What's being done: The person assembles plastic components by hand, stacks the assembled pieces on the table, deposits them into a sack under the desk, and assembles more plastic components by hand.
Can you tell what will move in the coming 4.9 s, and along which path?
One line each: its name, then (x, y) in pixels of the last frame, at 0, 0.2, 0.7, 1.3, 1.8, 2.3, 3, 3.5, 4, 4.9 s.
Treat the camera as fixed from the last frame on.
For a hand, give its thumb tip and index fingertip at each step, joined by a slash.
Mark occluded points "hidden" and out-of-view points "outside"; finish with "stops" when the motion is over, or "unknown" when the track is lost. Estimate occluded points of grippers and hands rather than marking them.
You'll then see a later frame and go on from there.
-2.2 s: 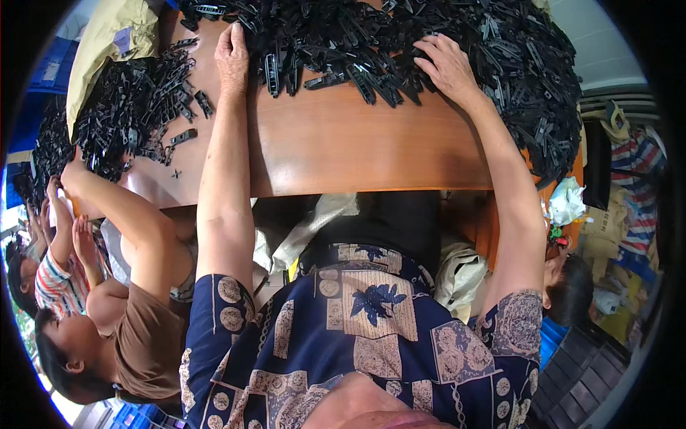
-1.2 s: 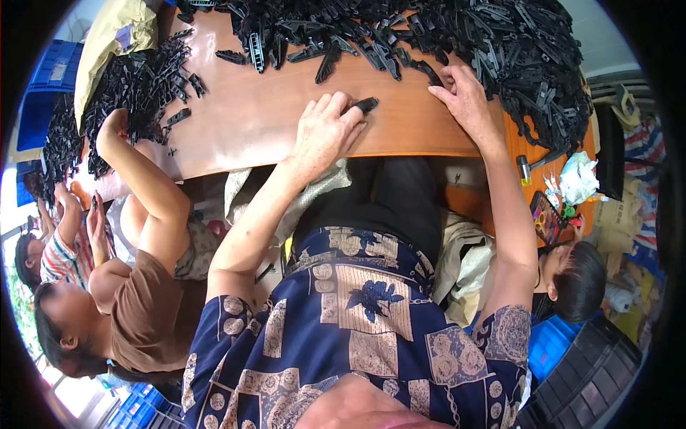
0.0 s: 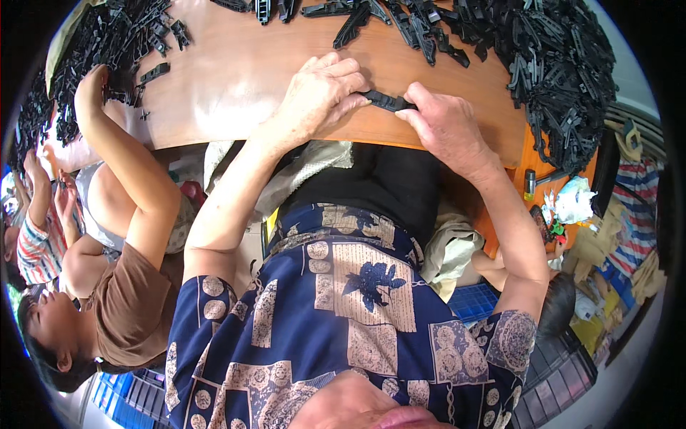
long black plastic clip: (384, 101) (380, 98) (351, 120) stops
long black plastic clip: (423, 43) (423, 43) (433, 33) (408, 81) (412, 87) (404, 86) (412, 88) stops
long black plastic clip: hidden hidden hidden (399, 27) (399, 27) (399, 27) (395, 62) (420, 73) (419, 71) (427, 79)
long black plastic clip: hidden hidden hidden hidden hidden hidden (402, 26) (402, 26) (402, 26) (438, 63)
small black plastic cap: (459, 57) (459, 57) (459, 58) (457, 81) (437, 93) (415, 89) hidden hidden hidden hidden
small black plastic cap: hidden hidden hidden (445, 41) (445, 41) (445, 41) (457, 69) (460, 71) (437, 74) hidden
left hand: (362, 102)/(361, 89) (363, 98)/(358, 86) (427, 66)/(427, 43) (378, 83)/(390, 63) (386, 87)/(390, 74) (390, 86)/(386, 71) (371, 59)/(374, 51) (393, 71)/(400, 58) (395, 74)/(403, 63) (418, 60)/(425, 44)
right hand: (396, 112)/(411, 104) (390, 105)/(402, 96) (457, 64)/(464, 52) (459, 82)/(468, 80) (437, 102)/(444, 92) (424, 85)/(428, 71) (461, 68)/(452, 56) (455, 78)/(460, 67) (421, 83)/(432, 77) (479, 83)/(482, 63)

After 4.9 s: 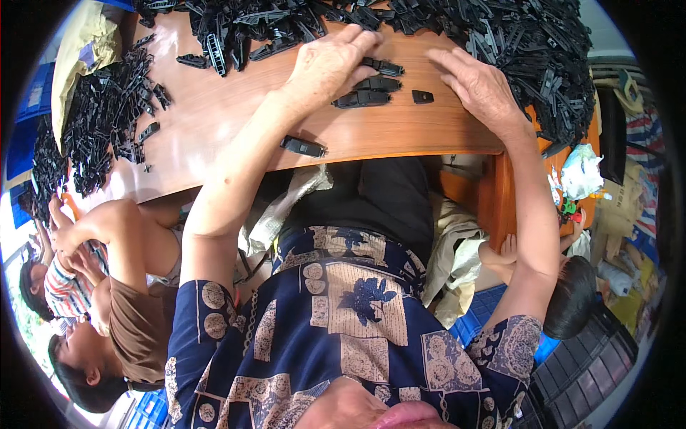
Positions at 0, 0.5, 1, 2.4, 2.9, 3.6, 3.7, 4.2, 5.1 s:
long black plastic clip: (303, 146) (303, 146) (303, 146) (303, 146) (303, 146) (303, 146) (303, 146) (303, 146) (248, 144)
long black plastic clip: (361, 99) (361, 99) (361, 99) (361, 99) (361, 99) (361, 99) (361, 99) (361, 99) (256, 178)
long black plastic clip: (377, 85) (377, 85) (377, 85) (377, 85) (377, 85) (377, 85) (377, 85) (377, 85) (266, 168)
long black plastic clip: (381, 66) (380, 63) (376, 60) (388, 64) (388, 64) (388, 64) (388, 64) (388, 64) (259, 165)
long black plastic clip: hidden (361, 28) (361, 28) (371, 34) (388, 45) (402, 53) (401, 53) (396, 52) hidden
small black plastic cap: (422, 97) (430, 74) (415, 70) hidden hidden hidden hidden hidden hidden
small black plastic cap: hidden hidden hidden hidden (419, 58) (436, 55) (428, 58) (411, 59) hidden
left hand: (371, 68)/(373, 50) (362, 69)/(358, 57) (364, 74)/(359, 64) (348, 31)/(356, 20) (373, 49)/(374, 43) (383, 60)/(385, 44) (383, 61)/(384, 45) (382, 58)/(388, 44) (280, 169)/(291, 159)
right hand: (441, 73)/(439, 51) (427, 82)/(433, 71) (417, 75)/(421, 65) (385, 11)/outside (418, 61)/(428, 58) (440, 63)/(447, 55) (434, 64)/(439, 56) (411, 62)/(415, 52) (276, 137)/(276, 116)

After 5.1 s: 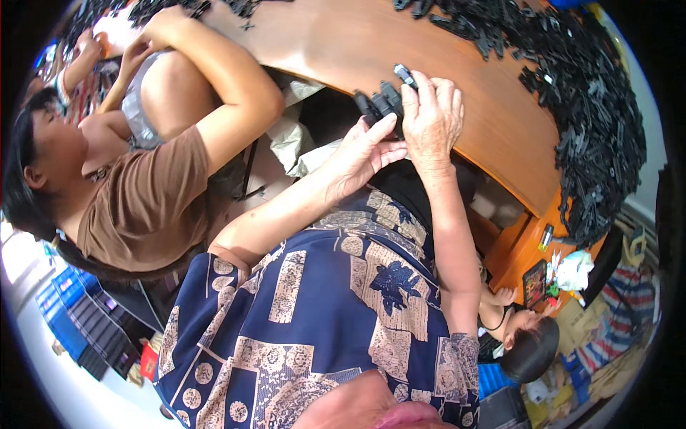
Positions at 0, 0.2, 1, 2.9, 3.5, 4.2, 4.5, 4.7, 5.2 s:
long black plastic clip: (405, 76) (348, 87) hidden hidden hidden hidden hidden hidden hidden
long black plastic clip: (367, 107) (323, 121) hidden hidden hidden hidden hidden hidden hidden
long black plastic clip: (381, 105) (340, 115) hidden hidden hidden hidden hidden hidden hidden
long black plastic clip: (392, 99) (344, 105) hidden hidden hidden hidden hidden hidden hidden
white woven sack: (300, 150) (300, 150) (372, 155) (388, 149) stops
long black plastic clip: hidden hidden hidden (472, 96) (461, 98) (466, 95) (465, 97) (463, 104) (458, 117)
long black plastic clip: hidden hidden hidden (440, 47) (438, 55) (453, 59) stops
small black plastic cap: hidden hidden hidden (509, 86) (506, 98) (504, 114) (491, 126) (494, 128) (484, 131)
small black plastic cap: hidden hidden hidden (512, 78) (508, 86) (518, 106) stops
left hand: (387, 116)/(393, 114) (342, 119)/(359, 122) (344, 183)/(339, 178) (447, 101)/(469, 103) (431, 43)/(434, 29) (449, 97)/(457, 83) (444, 98)/(462, 89) (442, 108)/(457, 105) (434, 115)/(446, 100)
right hand: (401, 89)/(414, 74) (357, 105)/(365, 84) (378, 184)/(376, 178) (510, 89)/(515, 82) (512, 93)/(515, 90) (510, 121)/(504, 106) (496, 129)/(495, 119) (494, 134)/(500, 126) (481, 136)/(489, 130)

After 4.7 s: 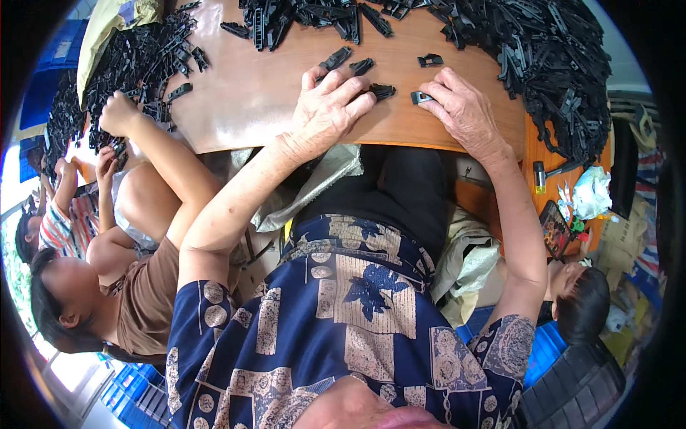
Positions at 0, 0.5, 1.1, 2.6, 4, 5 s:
long black plastic clip: (377, 93) (374, 111) (376, 113) stops
long black plastic clip: (360, 68) (360, 68) (360, 68) (368, 91) stops
long black plastic clip: (334, 60) (334, 60) (334, 60) (334, 60) (369, 62) (371, 70)
small black plastic cap: (421, 98) (405, 109) (397, 113) hidden hidden hidden
small black plastic cap: (430, 60) (430, 60) (430, 60) (397, 84) hidden hidden
left hand: (358, 110)/(368, 99) (354, 121)/(354, 102) (355, 125)/(355, 108) (355, 105)/(350, 93) (356, 67)/(353, 57) (359, 76)/(355, 62)
right hand: (424, 104)/(426, 91) (405, 116)/(410, 105) (400, 120)/(410, 111) (408, 93)/(409, 80) (427, 72)/(429, 64) (424, 63)/(428, 61)

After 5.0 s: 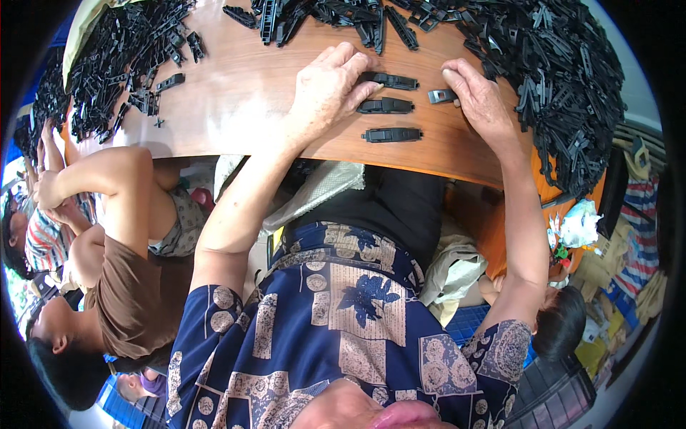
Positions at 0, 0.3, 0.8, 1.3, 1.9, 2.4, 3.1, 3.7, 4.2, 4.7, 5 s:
long black plastic clip: (390, 80) (392, 84) (398, 89) (401, 91) (396, 87) (396, 87) (396, 87) (396, 87) hidden hidden hidden
long black plastic clip: (402, 28) (402, 28) (402, 28) (402, 28) (411, 37) (428, 64) (421, 66) hidden hidden hidden hidden
small black plastic cap: (441, 97) (445, 101) (441, 97) (422, 95) hidden hidden hidden hidden hidden hidden hidden
small black plastic cap: hidden hidden hidden hidden (489, 69) (508, 79) (440, 72) hidden hidden hidden hidden
left hand: (374, 84)/(373, 67) (373, 89)/(369, 74) (375, 96)/(376, 79) (380, 97)/(379, 83) (389, 30)/(403, 17) (403, 63)/(417, 49) (398, 69)/(397, 57) (416, 63)/(413, 53) (401, 140)/(395, 90) (340, 144)/(316, 114) (310, 158)/(289, 138)
right hand: (443, 79)/(447, 76) (444, 101)/(451, 88) (438, 107)/(444, 91) (422, 102)/(431, 92) (482, 74)/(497, 73) (498, 77)/(515, 66) (445, 76)/(451, 69) (435, 62)/(442, 59) (402, 101)/(404, 86) (327, 112)/(333, 102) (296, 133)/(297, 120)

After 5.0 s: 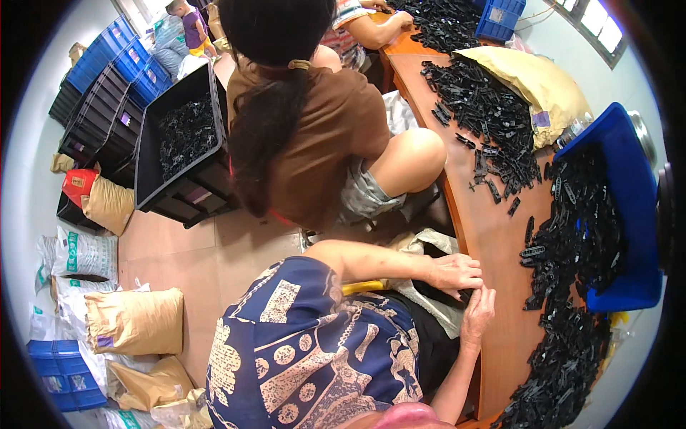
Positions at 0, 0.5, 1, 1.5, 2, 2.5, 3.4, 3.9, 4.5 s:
long black plastic clip: hidden hidden (536, 307) (514, 324) (513, 321) (502, 331) (504, 338) stops
long black plastic clip: hidden hidden hidden hidden (526, 308) (519, 324) stops
long black plastic clip: hidden hidden hidden hidden (538, 292) (526, 309) (526, 309) (526, 309) hidden
small black plastic cap: hidden hidden hidden (532, 355) (524, 355) (502, 356) (496, 348) hidden hidden
small black plastic cap: hidden hidden hidden hidden hidden hidden hidden (539, 347) (521, 354)
left hand: (456, 300)/(475, 286) (436, 282)/(445, 265) (531, 302)/(544, 295) (504, 316)/(519, 321) (514, 300)/(520, 295) (504, 322)/(505, 319) (489, 329)/(497, 327) (497, 324)/(505, 319) (509, 314)/(518, 312)
right hand: (478, 289)/(480, 284) (471, 305)/(474, 300) (503, 351)/(504, 349) (528, 358)/(536, 356) (520, 352)/(524, 354) (500, 352)/(505, 354) (491, 348)/(498, 352) (534, 356)/(538, 354) (523, 362)/(530, 354)

